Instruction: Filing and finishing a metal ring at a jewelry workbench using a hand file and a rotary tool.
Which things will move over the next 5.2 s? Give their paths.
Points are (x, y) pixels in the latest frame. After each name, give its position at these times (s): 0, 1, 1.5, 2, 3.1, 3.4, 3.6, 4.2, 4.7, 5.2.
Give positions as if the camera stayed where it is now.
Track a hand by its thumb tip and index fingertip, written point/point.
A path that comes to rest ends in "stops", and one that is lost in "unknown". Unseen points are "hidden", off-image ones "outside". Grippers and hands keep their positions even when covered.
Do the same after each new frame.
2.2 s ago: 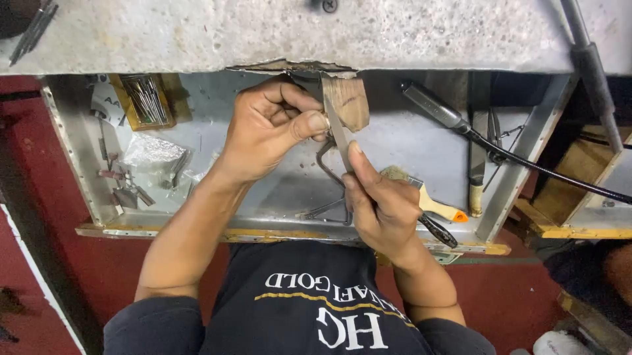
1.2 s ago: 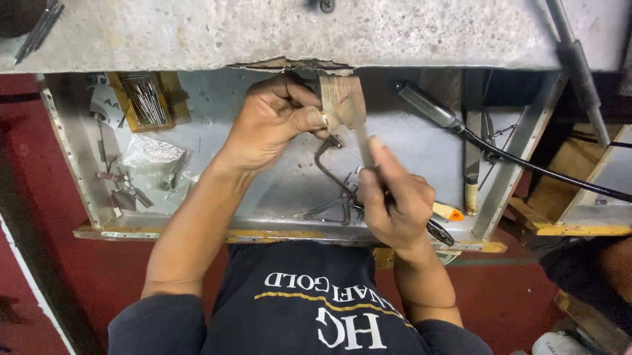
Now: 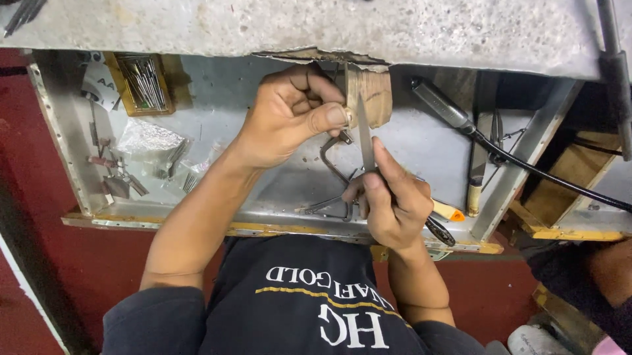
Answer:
pointed steel hand file: (366, 145) (358, 135) stops
right hand: (373, 173)/(378, 144) (361, 167)/(369, 140) (361, 170)/(369, 144) (361, 171)/(369, 144) (363, 171)/(367, 142) (364, 169)/(367, 141) (363, 171)/(366, 141) (363, 171)/(366, 142) (365, 166)/(370, 134) (363, 168)/(366, 140)

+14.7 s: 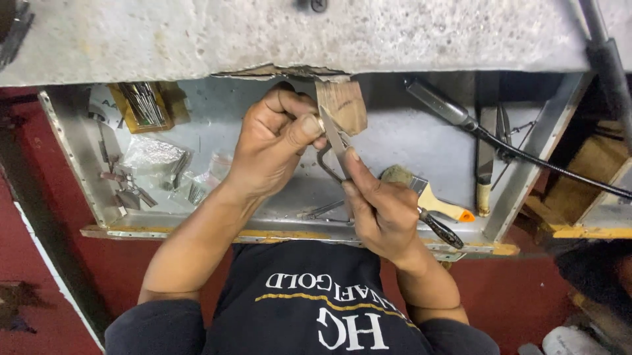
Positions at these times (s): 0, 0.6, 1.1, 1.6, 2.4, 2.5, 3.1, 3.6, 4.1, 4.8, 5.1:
small gold ring: (320, 124) (321, 124) (320, 122) (319, 122) (320, 125) (320, 123) (321, 126) (321, 126) (320, 125) (358, 230) (362, 232)
pointed steel hand file: (338, 146) (337, 143) (337, 145) (337, 146) (338, 146) (339, 146) (339, 147) (341, 149) (350, 143) (414, 228) (429, 227)
left hand: (316, 122)/(314, 116) (318, 121)/(314, 118) (314, 119)/(312, 119) (316, 120)/(312, 117) (320, 122)/(313, 116) (317, 122)/(310, 113) (316, 123)/(308, 112) (316, 125)/(309, 114) (314, 121)/(307, 108) (349, 217)/(355, 210) (352, 247)/(355, 221)
right hand: (349, 181)/(347, 152) (352, 180)/(348, 151) (350, 180)/(347, 149) (351, 182)/(349, 151) (351, 183)/(347, 155) (354, 183)/(350, 155) (352, 183)/(349, 153) (354, 186)/(351, 156) (358, 181)/(360, 150) (364, 225)/(363, 212) (378, 222)/(376, 213)

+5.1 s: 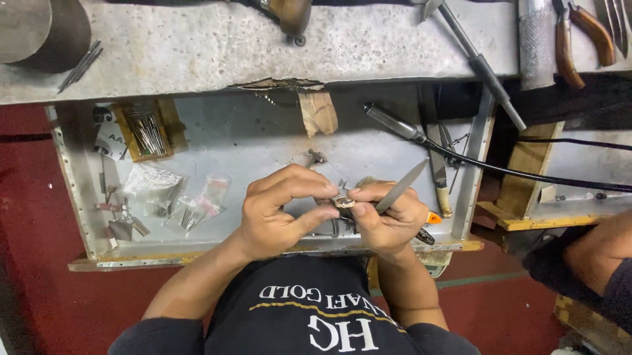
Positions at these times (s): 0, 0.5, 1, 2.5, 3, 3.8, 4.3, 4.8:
pointed steel hand file: (393, 195) (385, 182) (395, 199) (396, 192) stops
left hand: (336, 208)/(335, 185) (325, 197)/(329, 192) (330, 204)/(333, 194) (338, 216)/(320, 201) (340, 215)/(327, 202) (340, 215)/(335, 199) stops
right hand: (354, 197)/(352, 192) (346, 196)/(345, 193) (344, 209)/(350, 204) stops

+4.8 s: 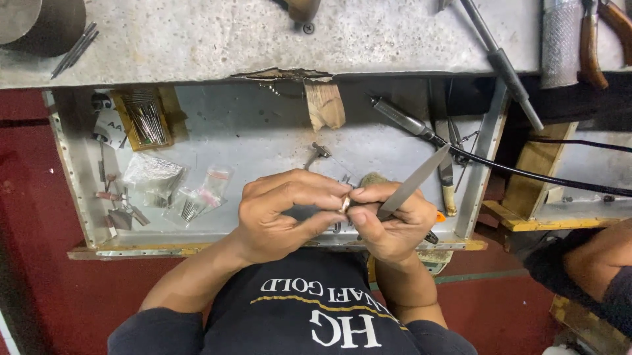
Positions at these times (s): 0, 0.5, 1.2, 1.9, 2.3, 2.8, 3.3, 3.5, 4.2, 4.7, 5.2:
small gold ring: (345, 204) (348, 206) (339, 206) (341, 203) (344, 202) (346, 203) (330, 191) (332, 197) (321, 222) (291, 130) (300, 120)
pointed steel hand file: (406, 189) (410, 192) (389, 200) (393, 197) (407, 191) (410, 191) (386, 165) (382, 171) (382, 171) (382, 171) hidden
silver rotary tool handpiece: (402, 117) (402, 117) (402, 117) (402, 117) (402, 117) (402, 117) (402, 117) (402, 117) (422, 158) (431, 224) (349, 192)
left hand: (345, 213)/(344, 200) (340, 207)/(341, 200) (332, 200)/(337, 192) (332, 195)/(338, 184) (334, 201)/(335, 189) (337, 205)/(338, 195) (338, 203)/(328, 187) (339, 207)/(322, 188) (331, 234)/(315, 214) (297, 137)/(295, 129) (302, 124)/(300, 114)
right hand: (352, 203)/(355, 188) (355, 201)/(361, 192) (336, 210)/(346, 203) (337, 211)/(348, 204) (350, 206)/(360, 197) (356, 201)/(360, 190) (394, 169)/(391, 165) (396, 156)/(397, 149) (402, 157)/(420, 135) (443, 239)/(435, 221) (334, 195)/(354, 163)

